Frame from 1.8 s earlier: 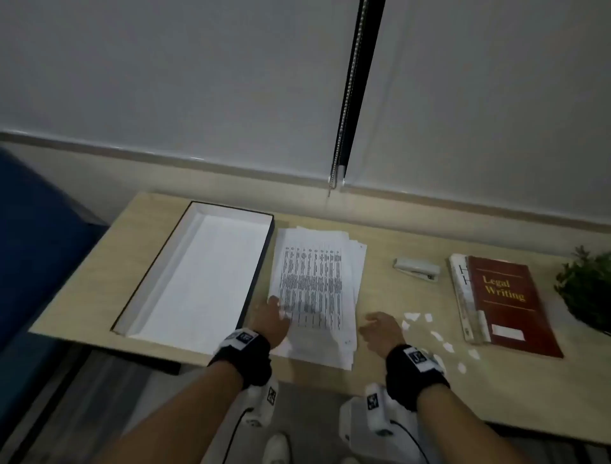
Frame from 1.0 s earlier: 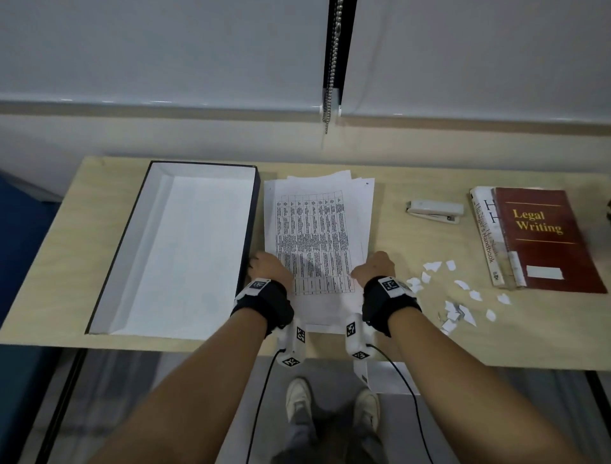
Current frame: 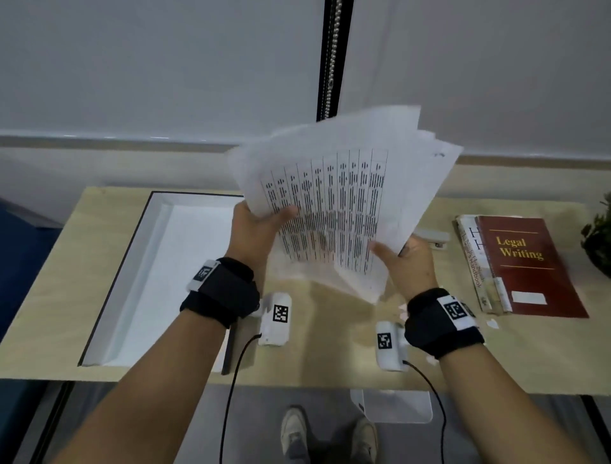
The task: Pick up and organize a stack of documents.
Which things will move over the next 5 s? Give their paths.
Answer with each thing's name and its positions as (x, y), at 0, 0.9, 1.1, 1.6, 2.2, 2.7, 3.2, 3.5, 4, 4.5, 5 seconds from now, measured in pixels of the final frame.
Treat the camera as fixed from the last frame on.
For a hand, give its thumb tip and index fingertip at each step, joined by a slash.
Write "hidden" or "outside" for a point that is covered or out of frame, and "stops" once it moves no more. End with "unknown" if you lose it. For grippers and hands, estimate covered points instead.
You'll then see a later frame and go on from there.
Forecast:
stack of printed documents: (336, 201) (309, 194) (282, 166) (347, 223) (343, 226) (338, 224) (340, 213) (337, 227) (343, 200) (347, 200) (334, 215)
left hand: (297, 211)/(291, 195) (269, 204)/(271, 194) (252, 198)/(255, 191) (243, 221)/(244, 206) (278, 225)/(282, 216) (279, 223)/(274, 218) (274, 217)/(276, 209) (274, 224)/(279, 213) (317, 159)/(317, 158) (287, 174)/(290, 158) (282, 211)/(282, 197)
right hand: (371, 243)/(371, 229) (363, 233)/(365, 225) (371, 246)/(375, 244) (420, 226)/(420, 216) (401, 228)/(406, 218) (394, 235)/(401, 224) (393, 222)/(400, 211) (405, 228)/(415, 208) (369, 191)/(373, 200) (384, 203)/(385, 190) (361, 233)/(366, 224)

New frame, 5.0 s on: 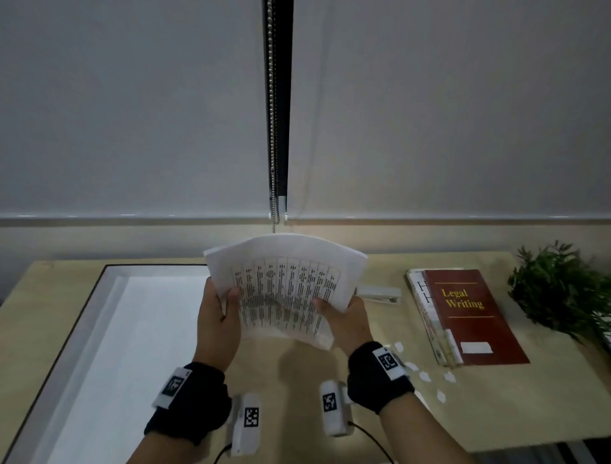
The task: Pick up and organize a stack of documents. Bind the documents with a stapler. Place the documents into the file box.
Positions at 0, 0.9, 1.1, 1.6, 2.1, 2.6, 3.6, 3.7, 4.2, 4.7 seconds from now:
stack of printed documents: (284, 287) (265, 294) (272, 297) (299, 330) (298, 347) (300, 349) (302, 346) (304, 346) (171, 361) (106, 364)
white stapler: (379, 295) (364, 286) (386, 254) (361, 207) (354, 227) (359, 226) (385, 288) (386, 291) (390, 306) (390, 306)
left hand: (234, 288)/(235, 273) (219, 277)/(221, 274) (224, 282)/(229, 280) (262, 301)/(260, 310) (275, 315)/(271, 324) (287, 339)/(288, 328) (254, 331)/(260, 328) (251, 329)/(258, 326) (109, 366)/(102, 347) (45, 385)/(71, 358)
right hand: (313, 301)/(316, 294) (368, 288)/(367, 277) (391, 238)/(398, 242) (344, 184)/(355, 173) (347, 178)/(349, 196) (359, 184)/(360, 205) (378, 293)/(388, 291) (368, 285)/(374, 286) (227, 359)/(222, 343) (166, 366)/(184, 334)

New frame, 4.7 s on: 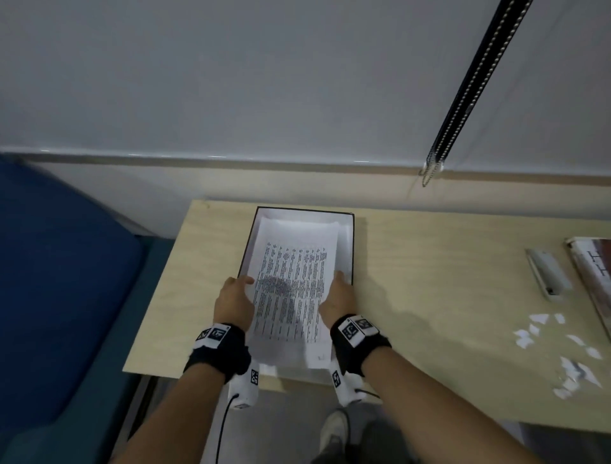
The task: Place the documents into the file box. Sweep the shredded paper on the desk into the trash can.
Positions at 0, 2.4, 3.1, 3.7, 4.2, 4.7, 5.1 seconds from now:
stack of printed documents: (291, 290) hidden (404, 312) stops
white plastic trash can: hidden hidden (585, 463) outside outside (571, 453) (573, 461)
torn white paper scraps: (559, 354) (559, 354) (587, 361) (600, 356) (557, 338) (553, 337) (575, 345)

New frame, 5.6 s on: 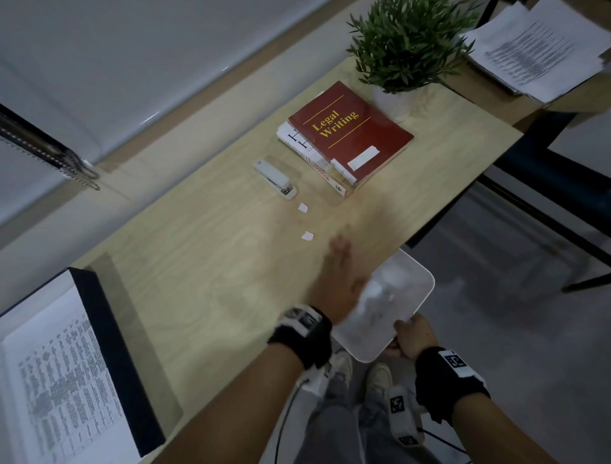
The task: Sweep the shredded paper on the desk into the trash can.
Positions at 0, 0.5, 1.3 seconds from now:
white plastic trash can: (384, 304) (371, 309) (383, 305)
left hand: (370, 270)/(347, 240) (339, 244)/(318, 213) (380, 316)/(366, 317)
right hand: (398, 328)/(390, 320) (392, 331)/(384, 325) (396, 332)/(391, 333)

